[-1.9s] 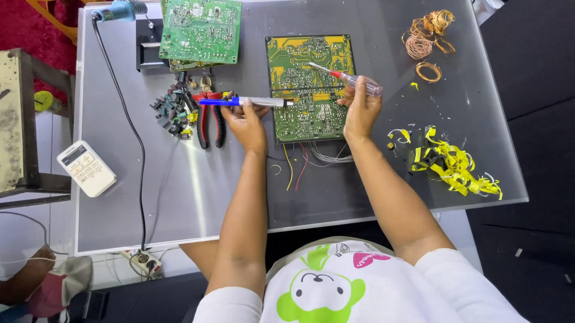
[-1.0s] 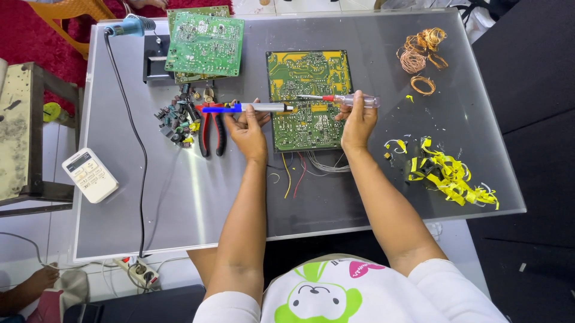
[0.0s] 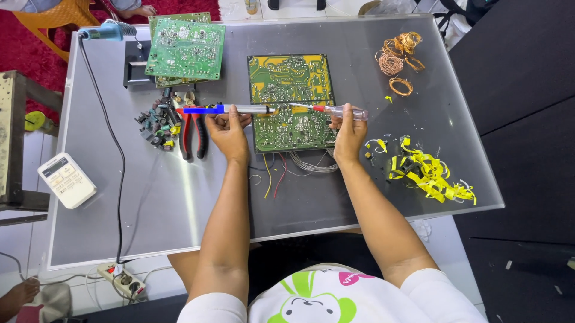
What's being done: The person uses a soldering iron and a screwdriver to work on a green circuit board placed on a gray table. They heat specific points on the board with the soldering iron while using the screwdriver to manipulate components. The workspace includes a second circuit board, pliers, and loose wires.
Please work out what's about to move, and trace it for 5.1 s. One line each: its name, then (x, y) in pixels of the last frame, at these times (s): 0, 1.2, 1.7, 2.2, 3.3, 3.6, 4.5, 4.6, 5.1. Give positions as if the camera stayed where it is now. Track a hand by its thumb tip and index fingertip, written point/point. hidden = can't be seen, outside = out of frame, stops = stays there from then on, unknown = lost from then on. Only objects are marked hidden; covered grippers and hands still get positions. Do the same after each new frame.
screwdriver with clear and red handle: (329, 109) (329, 113) (332, 115) (332, 116) (335, 117) (339, 118) (345, 119) (345, 119) (347, 115)
right hand: (349, 105)/(343, 108) (351, 105)/(345, 110) (357, 106)/(349, 111) (356, 108)/(350, 112) (361, 108)/(354, 112) (363, 108)/(359, 112) (370, 108)/(364, 113) (369, 107)/(363, 113) (368, 100)/(362, 108)

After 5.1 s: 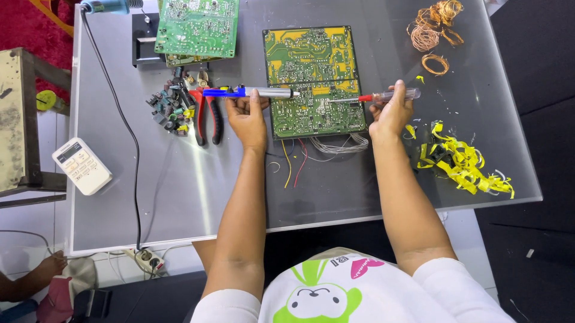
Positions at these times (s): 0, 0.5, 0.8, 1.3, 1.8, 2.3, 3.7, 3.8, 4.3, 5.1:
screwdriver with clear and red handle: (375, 97) (379, 86) (380, 86) (381, 83) (373, 78) (371, 73) (357, 76) (356, 76) (355, 75) (352, 72)
left hand: (254, 91)/(244, 92) (255, 90)/(246, 94) (253, 89)/(237, 88) (247, 90)/(233, 88) (249, 91)/(239, 86) stops
right hand: (400, 80)/(392, 89) (404, 66)/(400, 77) (401, 67)/(416, 72) (412, 71)/(425, 71) (409, 71)/(409, 68) (405, 70)/(406, 68) (389, 70)/(392, 65) (390, 70)/(393, 65) (387, 70)/(392, 63) (379, 72)/(385, 65)

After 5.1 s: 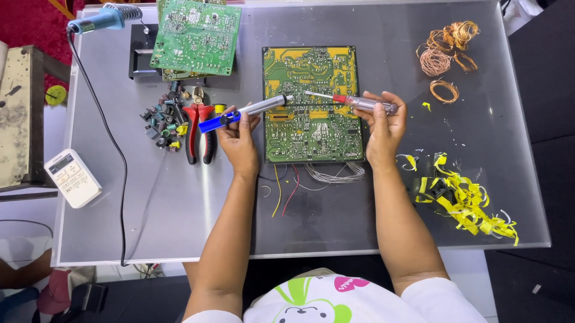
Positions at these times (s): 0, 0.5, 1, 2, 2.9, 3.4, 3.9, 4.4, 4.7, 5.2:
screwdriver with clear and red handle: (350, 100) (363, 102) (385, 105) (381, 110) (371, 109) (369, 108) stops
right hand: (379, 103)/(387, 95) (395, 103)/(404, 94) (408, 104)/(435, 99) (407, 105)/(426, 99) (396, 103)/(413, 96) (394, 102)/(410, 95) (388, 102)/(405, 95) (395, 102)/(410, 94) (391, 101)/(407, 93) (390, 102)/(406, 94)

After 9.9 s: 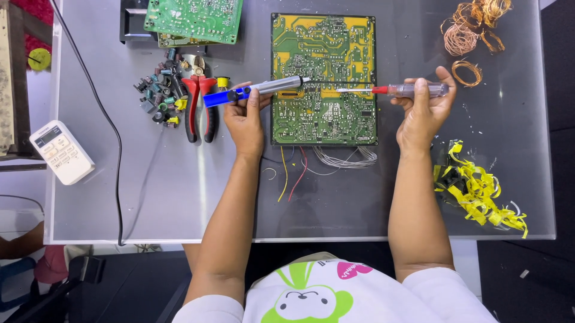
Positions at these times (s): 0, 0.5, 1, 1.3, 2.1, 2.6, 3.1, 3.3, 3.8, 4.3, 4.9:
screwdriver with clear and red handle: (393, 90) (385, 90) (375, 92) (374, 97) (379, 95) (385, 90) (382, 89) (373, 92) (376, 90) (381, 89) (371, 69)
left hand: (254, 89)/(250, 84) (254, 89)/(249, 83) (254, 89)/(250, 83) (257, 91)/(252, 86) (256, 91)/(250, 85) (252, 90)/(247, 83) (247, 89)/(246, 82) stops
right hand: (421, 80)/(441, 70) (416, 79)/(434, 74) (405, 80)/(417, 77) (404, 80)/(415, 77) (411, 80)/(423, 76) (420, 81)/(429, 78) (417, 81)/(426, 77) (408, 82)/(417, 77) (410, 82)/(420, 77) (416, 82)/(425, 77) (397, 69)/(411, 64)

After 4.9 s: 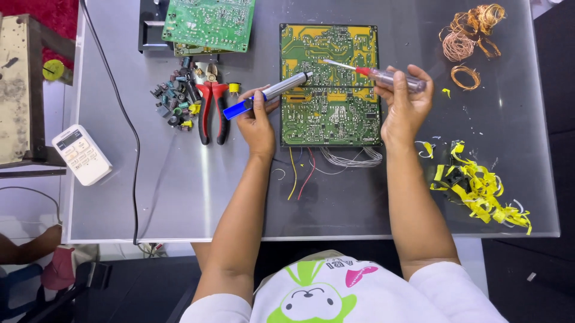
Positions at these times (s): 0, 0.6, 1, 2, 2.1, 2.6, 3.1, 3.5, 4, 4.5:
blue and silver desoldering pump: (268, 93) (268, 93) (268, 92) (269, 93) (269, 93) (268, 93) (272, 101) stops
screwdriver with clear and red handle: (375, 74) (336, 65) (336, 61) (352, 62) (353, 63) (359, 61) (358, 64) (366, 67) (373, 68) (372, 69)
left hand: (256, 92)/(260, 91) (257, 93)/(261, 90) (258, 93)/(263, 89) (257, 92)/(265, 91) (257, 93)/(265, 91) (256, 93)/(265, 91) (256, 95)/(270, 98) (283, 95)/(277, 100) (281, 95)/(275, 106) (285, 97)/(276, 98)
right hand: (399, 73)/(412, 68) (357, 63)/(364, 60) (357, 61)/(363, 59) (376, 58)/(381, 57) (378, 58)/(384, 57) (384, 59)/(390, 58) (387, 60)/(392, 61) (397, 60)/(400, 62) (406, 64)/(409, 66) (403, 68)/(405, 70)

